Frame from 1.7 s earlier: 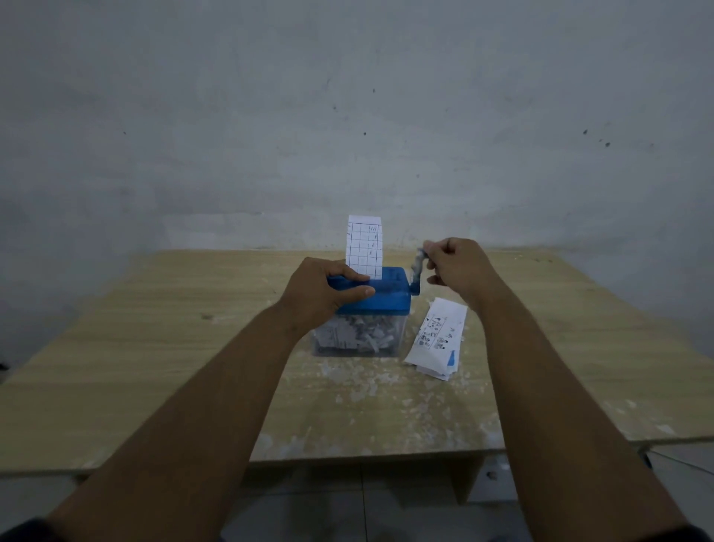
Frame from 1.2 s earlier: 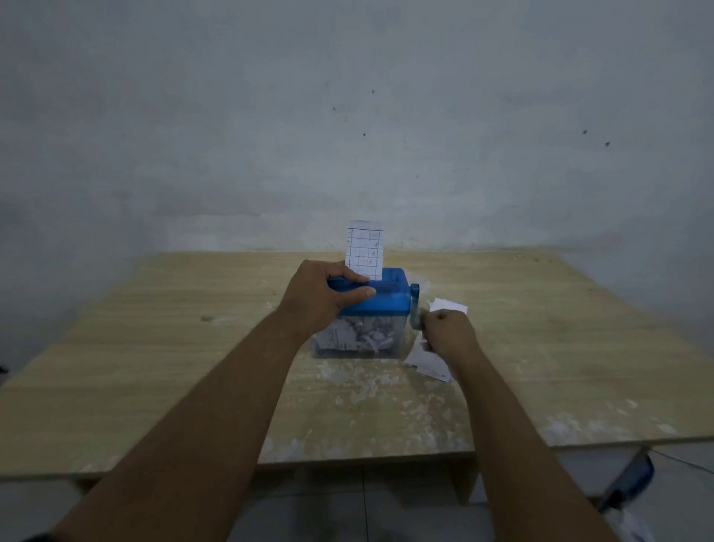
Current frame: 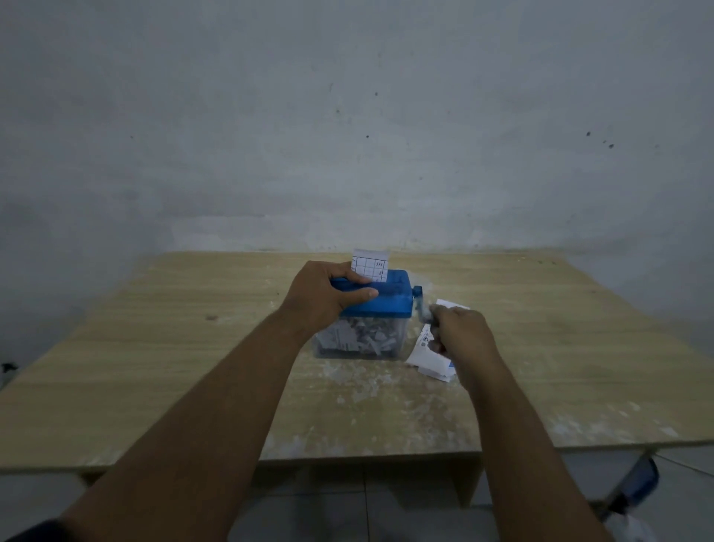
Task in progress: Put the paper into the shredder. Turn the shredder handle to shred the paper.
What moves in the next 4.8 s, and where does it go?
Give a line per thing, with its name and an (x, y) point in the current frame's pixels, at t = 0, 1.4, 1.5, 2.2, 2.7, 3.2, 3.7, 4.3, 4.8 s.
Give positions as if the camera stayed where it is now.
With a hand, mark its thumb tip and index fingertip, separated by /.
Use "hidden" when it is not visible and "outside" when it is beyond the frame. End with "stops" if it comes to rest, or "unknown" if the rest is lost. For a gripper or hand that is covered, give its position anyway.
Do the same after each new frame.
paper strip with bold black writing: (431, 344) (431, 344) (431, 344) (431, 344) (431, 344) (431, 344) (431, 344) (450, 348) (447, 346)
left hand: (373, 291)/(370, 282) (371, 292)/(370, 281) (372, 292)/(371, 281) (373, 292)/(370, 282) (366, 268)/(370, 275) (401, 353)/(394, 378) (391, 371)/(386, 395) (401, 345)/(399, 391) (397, 343)/(407, 371)
right hand: (433, 312)/(425, 323) (438, 250)/(427, 265) (432, 239)/(427, 258) (440, 271)/(429, 288) (426, 300)/(424, 312) (444, 357)/(439, 346) (426, 363)/(426, 359) (425, 357)/(431, 360) (419, 366)/(422, 363)

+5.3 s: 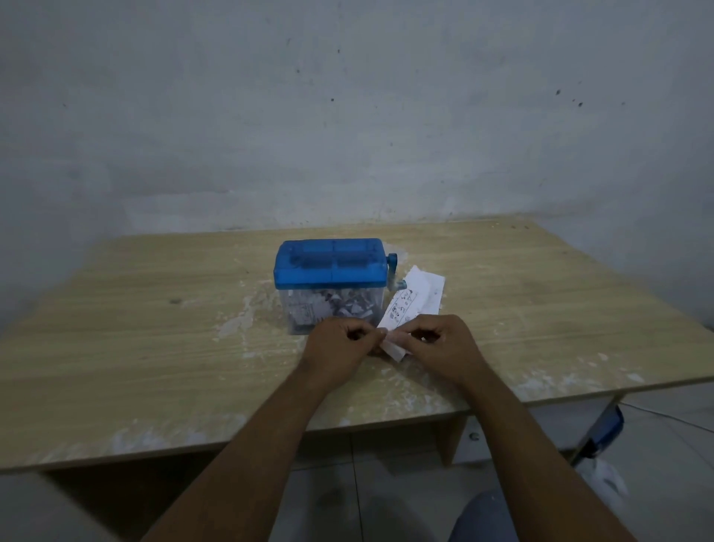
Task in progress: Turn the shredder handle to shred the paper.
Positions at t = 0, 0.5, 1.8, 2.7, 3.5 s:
paper strip with bold black writing: (405, 308) (400, 322) (309, 165) (312, 219) (317, 207)
left hand: (382, 330)/(384, 334) (386, 325)/(385, 327) (311, 232)/(319, 229) (342, 256)/(333, 235) (346, 254)/(339, 251)
right hand: (393, 334)/(391, 331) (417, 296)/(431, 274) (354, 224)/(344, 215) (405, 260)/(395, 262) (414, 256)/(408, 265)

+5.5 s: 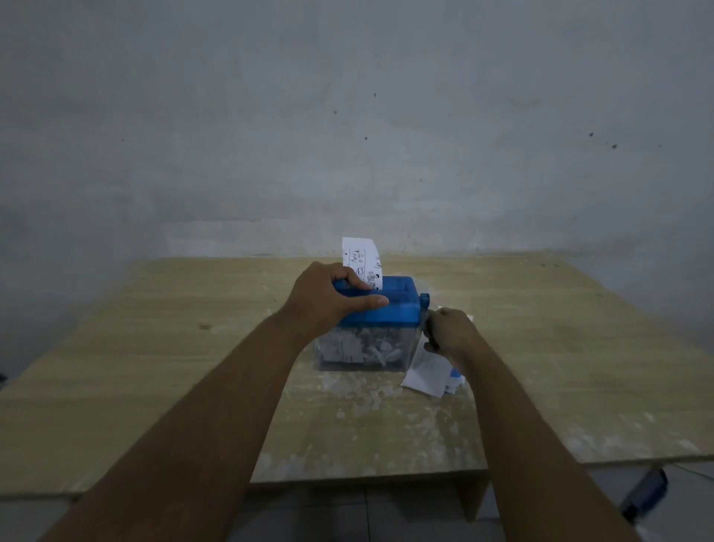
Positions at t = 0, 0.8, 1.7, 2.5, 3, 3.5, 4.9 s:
right hand: (429, 320)/(426, 326) (428, 258)/(430, 273) (443, 265)/(439, 274) (451, 310)/(442, 321) (424, 266)/(425, 274) (442, 319)/(436, 343) (452, 303)/(442, 310)

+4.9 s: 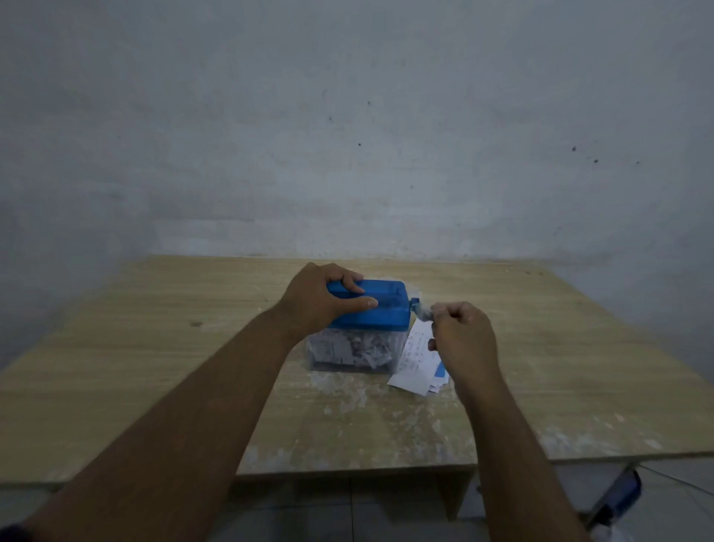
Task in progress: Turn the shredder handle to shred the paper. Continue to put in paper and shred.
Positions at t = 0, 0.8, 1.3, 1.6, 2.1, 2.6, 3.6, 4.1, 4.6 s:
paper strip with faint handwriting: (417, 360) (417, 360) (417, 360) (417, 360) (428, 352) (430, 353) (402, 264) (355, 225) (362, 266)
left hand: (372, 303)/(358, 298) (375, 298)/(362, 294) (397, 358)/(401, 358) (391, 364)/(396, 372) (392, 366)/(399, 363) (392, 361)/(401, 364) (384, 268)/(395, 244) (343, 262)/(353, 254) (350, 276)/(357, 270)
right hand: (438, 306)/(428, 313) (423, 323)/(420, 338) (410, 379)/(416, 362) (408, 389)/(408, 366) (419, 377)/(416, 376) (423, 369)/(423, 373) (409, 275)/(406, 237) (383, 266)/(366, 226) (379, 277)/(370, 241)

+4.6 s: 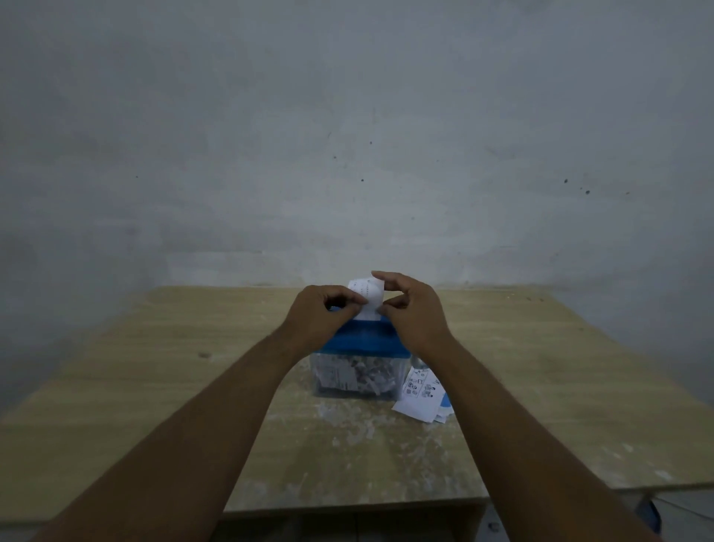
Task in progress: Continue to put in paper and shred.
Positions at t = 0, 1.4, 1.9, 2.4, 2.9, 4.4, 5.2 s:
paper strip with faint handwriting: (367, 298) (371, 313) stops
left hand: (355, 307)/(362, 301) (375, 325)/(370, 319) (375, 325)/(370, 319) (376, 325)/(373, 319) (375, 330)/(372, 324) stops
right hand: (383, 308)/(374, 273) (439, 303)/(428, 314) (424, 277)/(422, 297) (428, 358)/(429, 373) (429, 287)/(425, 303) (421, 341)/(420, 346) (434, 292)/(426, 307)

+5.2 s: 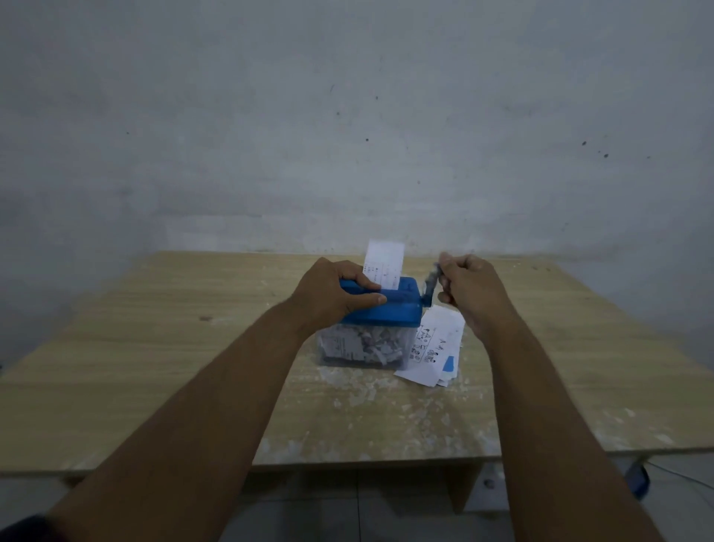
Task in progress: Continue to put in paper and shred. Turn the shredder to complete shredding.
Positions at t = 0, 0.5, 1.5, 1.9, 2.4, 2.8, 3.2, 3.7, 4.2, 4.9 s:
blue-lidded hand-crank paper shredder: (369, 323) (370, 324) (370, 324) (370, 323) (371, 324) (371, 325) (358, 314) stops
paper strip with black symbols: (430, 346) (430, 346) (430, 346) (430, 346) (430, 346) (430, 346) (430, 346) (430, 346) (433, 349) (444, 358)
left hand: (380, 297)/(376, 288) (388, 292)/(377, 291) (388, 294)/(379, 290) (387, 294)/(379, 290) (388, 296)/(380, 292) (392, 300)/(381, 291) (375, 287)/(365, 281) (397, 351)/(397, 359) (393, 356)/(399, 353) (402, 362)/(406, 351)
right hand: (441, 255)/(432, 270) (433, 326)/(428, 333) (432, 310)/(427, 318) (448, 299)/(444, 319) (436, 250)/(430, 271) (436, 326)/(432, 341) (427, 344)/(424, 331) (405, 376)/(411, 357) (419, 365)/(418, 363) (416, 363)/(419, 362)

